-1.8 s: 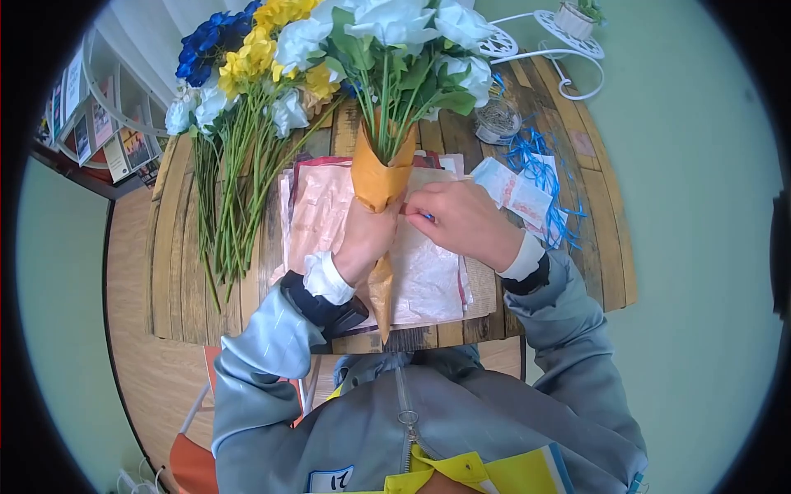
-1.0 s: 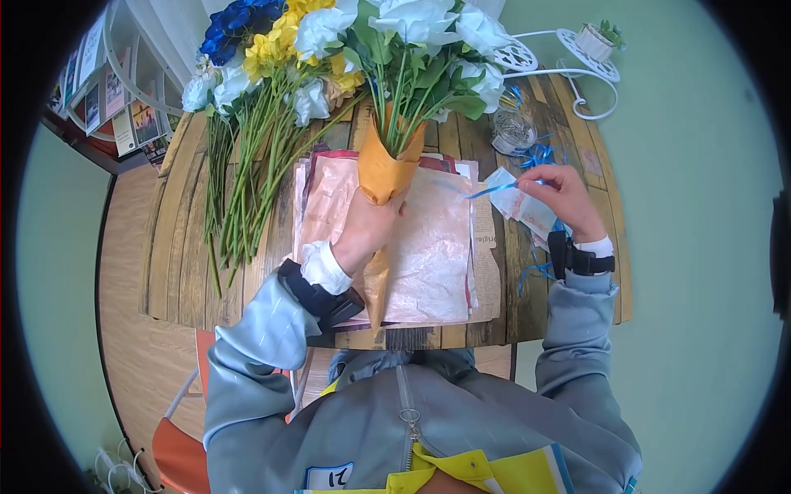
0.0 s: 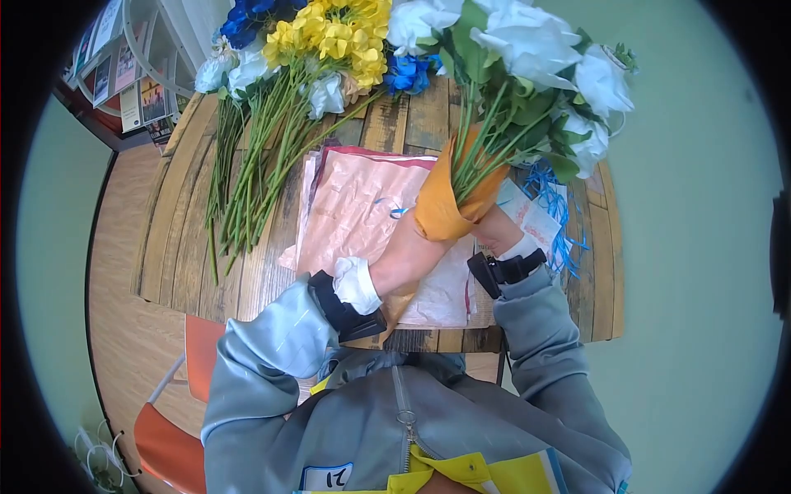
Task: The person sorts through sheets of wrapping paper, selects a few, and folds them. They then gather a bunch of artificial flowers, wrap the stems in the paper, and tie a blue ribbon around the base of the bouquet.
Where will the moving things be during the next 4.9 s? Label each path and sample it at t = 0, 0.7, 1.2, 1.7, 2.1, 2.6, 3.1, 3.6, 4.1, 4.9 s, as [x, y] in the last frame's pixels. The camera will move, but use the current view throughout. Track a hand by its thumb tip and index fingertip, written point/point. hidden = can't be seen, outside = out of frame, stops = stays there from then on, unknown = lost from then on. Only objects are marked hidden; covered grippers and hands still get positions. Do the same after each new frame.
white rose bouquet in orange paper: [470, 175] [453, 178] [469, 177] [472, 179] [478, 179] [480, 176] [472, 174] [459, 170] [478, 176] [483, 184]
strip of blue ribbon: [398, 211] [393, 200] [403, 203] [412, 205] [406, 213] [402, 228] [433, 244] [462, 259] [448, 236] [424, 198]
left hand: [464, 228]/[459, 202] [458, 221]/[445, 203] [467, 222]/[457, 209] [462, 238]/[462, 212] [459, 237]/[458, 208] [461, 237]/[463, 212] [466, 232]/[460, 200] [456, 223]/[460, 207] [465, 242]/[466, 220] [468, 238]/[461, 207]
right hand: [439, 211]/[432, 177] [436, 204]/[428, 184] [437, 223]/[434, 186] [449, 224]/[444, 186] [456, 219]/[448, 189] [461, 211]/[454, 184] [463, 203]/[458, 207] [470, 211]/[457, 203] [457, 202]/[455, 184] [452, 226]/[444, 198]

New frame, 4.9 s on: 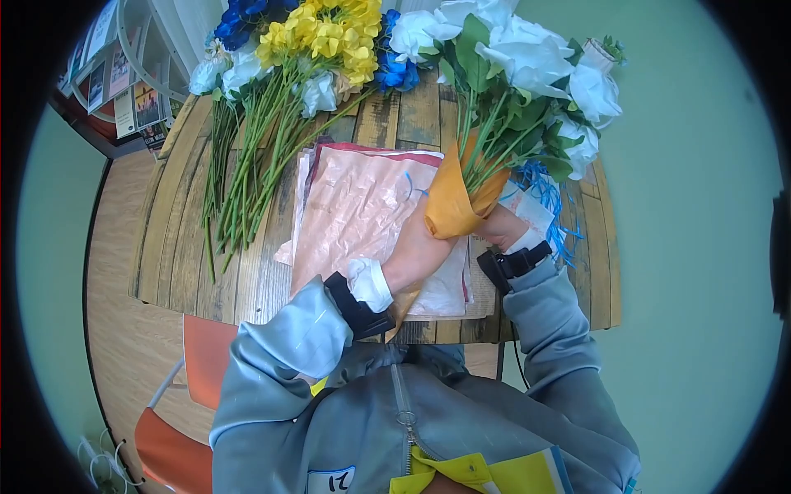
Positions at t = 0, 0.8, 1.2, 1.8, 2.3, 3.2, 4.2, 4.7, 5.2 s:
white rose bouquet in orange paper: [475, 173] [456, 142] [448, 133] [435, 142] [437, 146] [430, 155] stops
strip of blue ribbon: [418, 190] [387, 198] [386, 170] [435, 176] [406, 178] [412, 178] [385, 173] [402, 194] [402, 204]
left hand: [462, 227]/[453, 196] [449, 199]/[446, 195] [432, 204]/[429, 192] [431, 199]/[431, 198] [436, 211]/[432, 198] [434, 207]/[423, 202] [431, 204]/[430, 197] [428, 206]/[424, 209] [435, 208]/[427, 202]
right hand: [445, 216]/[437, 189] [424, 176]/[420, 172] [403, 170]/[409, 167] [448, 160]/[462, 186] [412, 177]/[431, 191] [363, 98]/[354, 66] [410, 197]/[407, 195] [417, 190]/[406, 183] [353, 287]/[334, 279]

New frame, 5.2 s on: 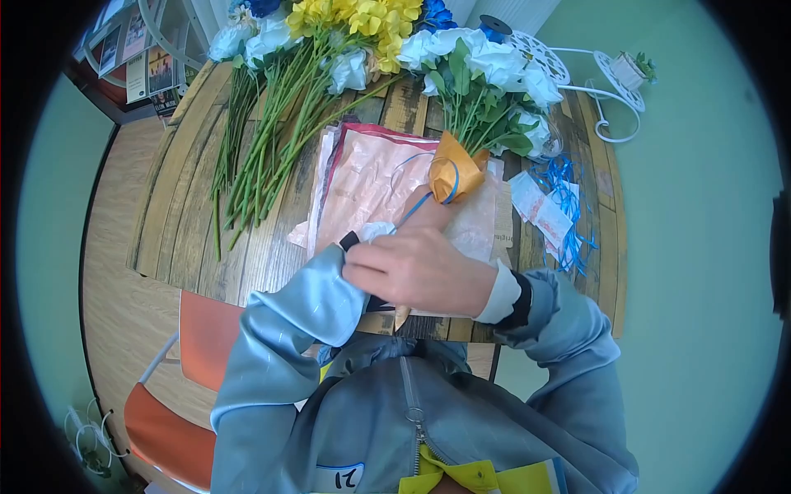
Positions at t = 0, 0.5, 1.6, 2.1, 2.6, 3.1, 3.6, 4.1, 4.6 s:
white rose bouquet in orange paper: [466, 148] [472, 137] [508, 144] [454, 126] [467, 146] [471, 147] [472, 146] [472, 147] [478, 153]
strip of blue ribbon: [439, 198] [443, 203] [467, 216] [432, 190] [424, 200] [443, 201] [443, 208] [449, 195] [484, 204]
left hand: [461, 203]/[452, 196] [473, 195]/[464, 188] [512, 216]/[513, 180] [463, 194]/[448, 189] [451, 208]/[445, 201] [457, 206]/[447, 199] [453, 200]/[459, 198] [459, 203]/[463, 199] [465, 208]/[463, 211]
right hand: [378, 280]/[359, 270] [458, 286]/[449, 285] [471, 213]/[457, 181] [515, 194]/[512, 198] [539, 187]/[535, 193] [578, 257]/[566, 262] [455, 252]/[445, 238] [451, 236]/[452, 231] [515, 189]/[510, 192]

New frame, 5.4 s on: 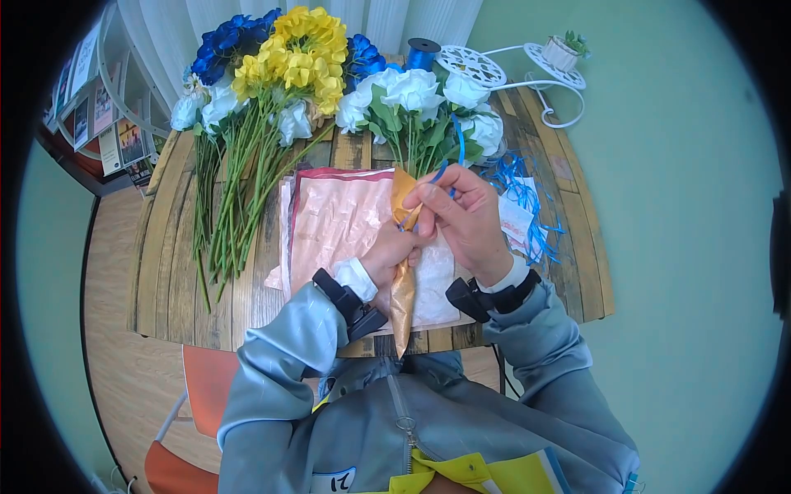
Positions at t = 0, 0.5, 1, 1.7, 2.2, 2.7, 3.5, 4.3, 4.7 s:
white rose bouquet in orange paper: [413, 175] [415, 177] [415, 175] [409, 177] [414, 171] [429, 181] [426, 171] [426, 182] [417, 183]
strip of blue ribbon: [423, 205] [418, 208] [412, 208] [416, 216] [429, 200] [403, 196] [403, 212] [395, 211] [392, 200]
left hand: [432, 230]/[425, 222] [395, 228]/[379, 218] [398, 226]/[400, 226] [415, 244]/[393, 212] [420, 228]/[419, 205] [408, 213]/[416, 229] [412, 233]/[413, 243] [402, 218]/[396, 243] [396, 207]/[399, 228]
right hand: [425, 191]/[423, 195] [440, 174]/[434, 175] [437, 168]/[431, 171] [430, 166]/[426, 168] [428, 162]/[423, 164] [501, 130]/[512, 114] [408, 241]/[415, 232] [393, 253]/[395, 240] [391, 243]/[395, 248]

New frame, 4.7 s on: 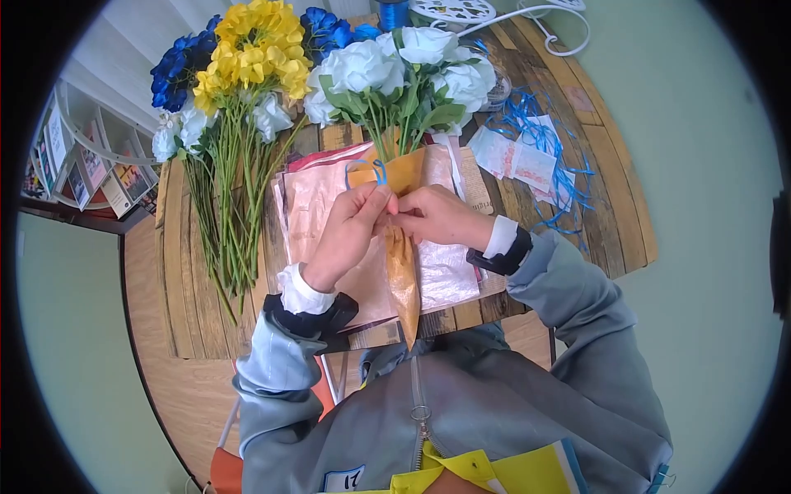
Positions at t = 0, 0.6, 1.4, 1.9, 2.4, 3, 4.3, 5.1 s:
white rose bouquet in orange paper: [393, 161] [385, 158] [369, 149] [360, 141] [363, 146] [366, 148] [373, 160] [373, 160]
strip of blue ribbon: [381, 178] [380, 195] [404, 236] [384, 206] [376, 204] [390, 224] [383, 186] [373, 187]
left hand: [382, 188]/[392, 210] [410, 225]/[412, 218] [424, 242]/[408, 222] [412, 224]/[405, 207] [362, 210]/[379, 201] [341, 124]/[373, 127] [380, 215]/[388, 211] [396, 223]/[404, 227]
right hand: [391, 224]/[400, 227] [386, 193]/[396, 217] [392, 264]/[398, 253] [377, 219]/[389, 222] [379, 199]/[393, 221] [382, 245]/[403, 245] [391, 171]/[389, 206] [372, 210]/[354, 198]

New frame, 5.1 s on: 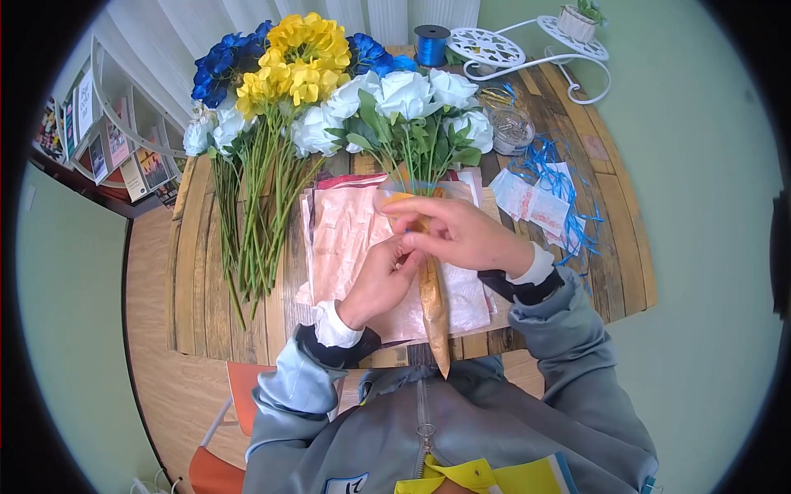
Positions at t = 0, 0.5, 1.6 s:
strip of blue ribbon: [408, 216] [432, 244] [428, 256]
left hand: [423, 251]/[429, 256] [420, 245]/[428, 243] [401, 248]/[420, 232]
right hand: [409, 237]/[392, 223] [453, 266]/[459, 260] [428, 245]/[411, 231]

